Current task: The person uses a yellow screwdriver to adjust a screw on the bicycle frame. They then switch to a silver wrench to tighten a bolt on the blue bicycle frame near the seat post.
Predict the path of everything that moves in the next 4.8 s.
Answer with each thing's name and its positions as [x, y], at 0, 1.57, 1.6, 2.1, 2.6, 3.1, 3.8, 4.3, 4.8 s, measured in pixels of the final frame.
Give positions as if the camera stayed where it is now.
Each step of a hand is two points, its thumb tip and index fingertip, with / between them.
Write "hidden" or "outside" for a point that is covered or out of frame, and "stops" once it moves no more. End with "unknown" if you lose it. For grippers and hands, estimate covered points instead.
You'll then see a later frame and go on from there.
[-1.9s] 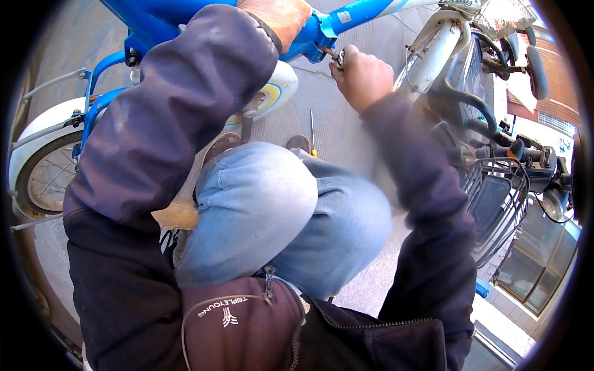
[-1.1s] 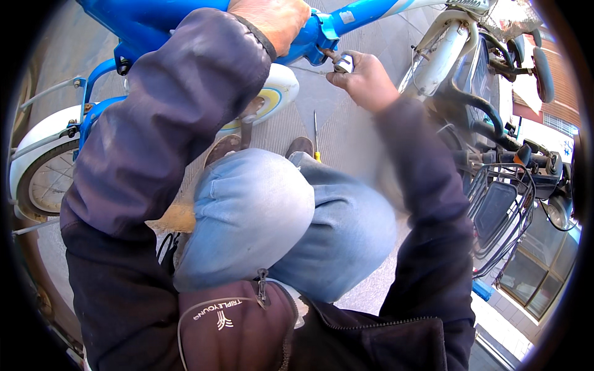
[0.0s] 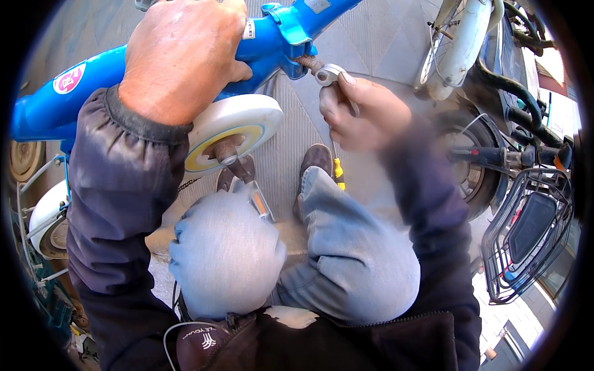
silver quick-release lever with bolt: [338, 83] [347, 80] [348, 80] [351, 72] [346, 59] [332, 55] [353, 59] stops
left hand: [231, 62]/[219, 29] [230, 63]/[219, 31] [230, 61]/[219, 30] [230, 62]/[219, 29] [238, 58]/[225, 28] stops
right hand: [345, 64]/[320, 117] [343, 97]/[357, 77] [344, 94]/[359, 74] [409, 36]/[373, 34] outside/[367, 17] outside/[348, 14] [350, 25]/[349, 56] [349, 39]/[345, 53] [366, 1]/[370, 18]

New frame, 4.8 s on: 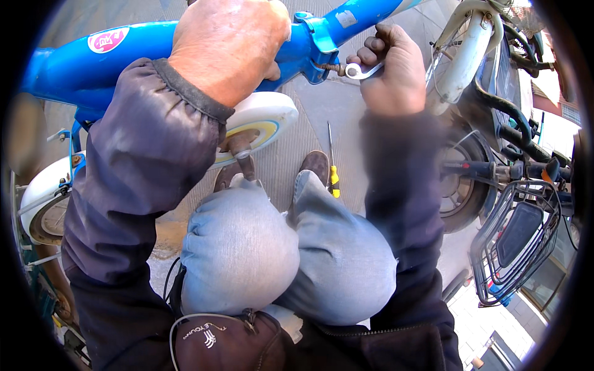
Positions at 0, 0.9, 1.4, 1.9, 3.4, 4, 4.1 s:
silver quick-release lever with bolt: [362, 73] [361, 88] [336, 92] [340, 104] [359, 86] [358, 99] [358, 99]
left hand: [263, 58]/[256, 29] [262, 60]/[255, 29] [262, 59]/[253, 28] [262, 62]/[253, 28] [269, 65]/[256, 41] [265, 67]/[252, 40] [265, 66]/[255, 35]
right hand: [382, 21]/[384, 37] [401, 67]/[388, 78] [335, 118]/[341, 99] [348, 92]/[318, 112] [386, 91]/[363, 110] [413, 92]/[365, 110] [424, 86]/[360, 117]

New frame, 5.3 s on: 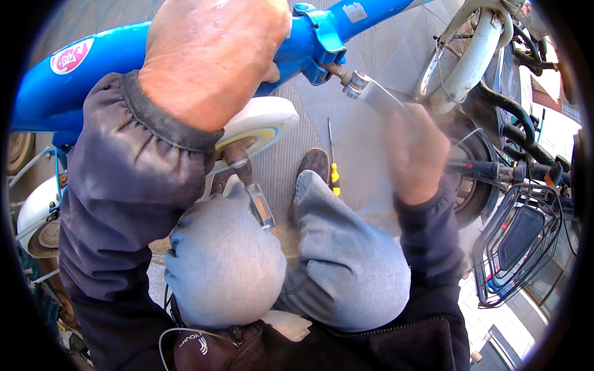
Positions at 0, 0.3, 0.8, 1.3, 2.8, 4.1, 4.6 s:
silver quick-release lever with bolt: [369, 86] [375, 71] [360, 52] [353, 44] [345, 43] [343, 42] [347, 45]
blue folding bicycle: [299, 46] [293, 50] [284, 48] [253, 42] [245, 39] stops
left hand: [258, 61]/[252, 24] [258, 61]/[251, 25] [253, 61]/[244, 29] [239, 66]/[224, 27] [241, 68]/[223, 29] stops
right hand: [388, 111]/[393, 110] [395, 70]/[389, 79] [386, 43]/[372, 41] [391, 56]/[373, 21] [376, 38]/[368, 51] [362, 58]/[363, 44] [354, 55]/[366, 44]

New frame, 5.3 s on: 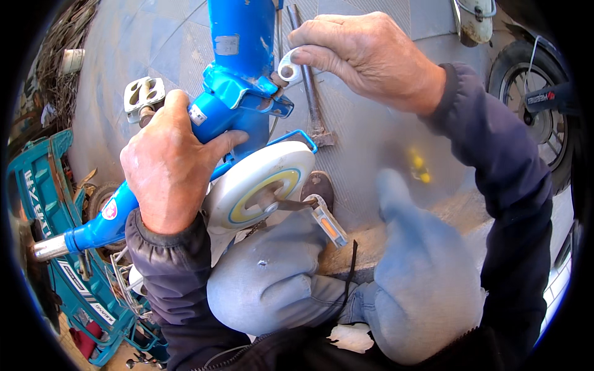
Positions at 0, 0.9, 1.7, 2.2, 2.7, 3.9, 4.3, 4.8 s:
silver quick-release lever with bolt: [291, 65] [306, 52] [311, 49] [295, 53] hidden [303, 53] [280, 70] [285, 67]
blue folding bicycle: [213, 111] [223, 108] [219, 110] [240, 59] [197, 117] [214, 117] [229, 118] [238, 118]
left hand: [230, 137]/[186, 125] [232, 132]/[189, 120] [239, 132]/[193, 107] [283, 70]/outside [322, 60]/[338, 37] [199, 30]/[200, 36] [240, 49]/[231, 55] [247, 47]/[238, 56]
right hand: [301, 60]/[297, 43] [338, 68]/[316, 42] [336, 63]/[329, 34] [310, 60]/[339, 56] [335, 64]/[349, 63] [345, 89]/[321, 43] [337, 87]/[312, 84] [450, 23]/[388, 70]

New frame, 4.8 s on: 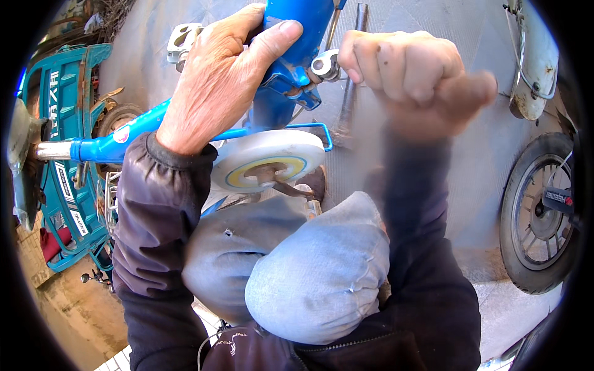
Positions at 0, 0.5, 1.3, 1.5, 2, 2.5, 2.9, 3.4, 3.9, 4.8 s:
silver quick-release lever with bolt: [327, 64] [327, 63] [320, 75] [325, 69] [326, 70] [336, 67] [341, 66] [345, 60] [361, 61] [352, 48]
blue folding bicycle: [269, 93] [194, 111] [270, 64] [272, 67] [202, 105] [200, 104] [207, 99] [210, 97] [266, 80] [276, 77]
left hand: [300, 32]/[291, 35] [333, 89]/[280, 29] [312, 101]/[290, 20] [315, 107]/[288, 9] [339, 76]/outside [341, 70]/outside [338, 76]/outside [345, 76]/outside [273, 90]/[252, 37] [275, 89]/[253, 62]
right hand: [498, 87]/[422, 104] [471, 27]/[427, 91] [399, 61]/[353, 75] [414, 38]/[367, 74] outside/[391, 70] outside/[368, 28] outside/[392, 42] outside/[382, 6] outside/[386, 26] [338, 25]/[355, 26]

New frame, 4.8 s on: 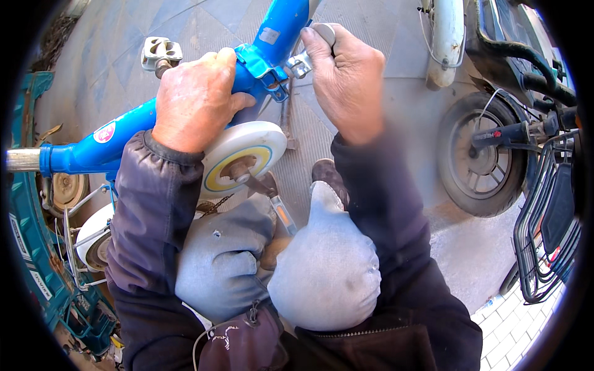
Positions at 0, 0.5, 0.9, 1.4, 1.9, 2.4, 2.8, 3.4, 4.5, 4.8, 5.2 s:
silver quick-release lever with bolt: [308, 56] [316, 58] [318, 57] [308, 58] [303, 60] [303, 60] [303, 60] [303, 60] [303, 60] [287, 63] [289, 61]
blue folding bicycle: [243, 83] [241, 82] [242, 80] [240, 82] [222, 84] [227, 83] [226, 82] [229, 78] [219, 81] [224, 85] [230, 79]
left hand: [240, 94]/[224, 71] [241, 96]/[224, 71] [241, 96]/[225, 72] [241, 97]/[223, 73] [205, 111]/[178, 94] [210, 109]/[180, 94] [206, 109]/[180, 91] [172, 127]/[149, 108] [176, 119]/[156, 101] [178, 120]/[158, 104] [185, 113]/[163, 94]
right hand: [306, 38]/[311, 39] [324, 35]/[311, 48] [336, 37]/[327, 42] [302, 87]/[327, 44] [408, 19]/[392, 17] outside outside unknown

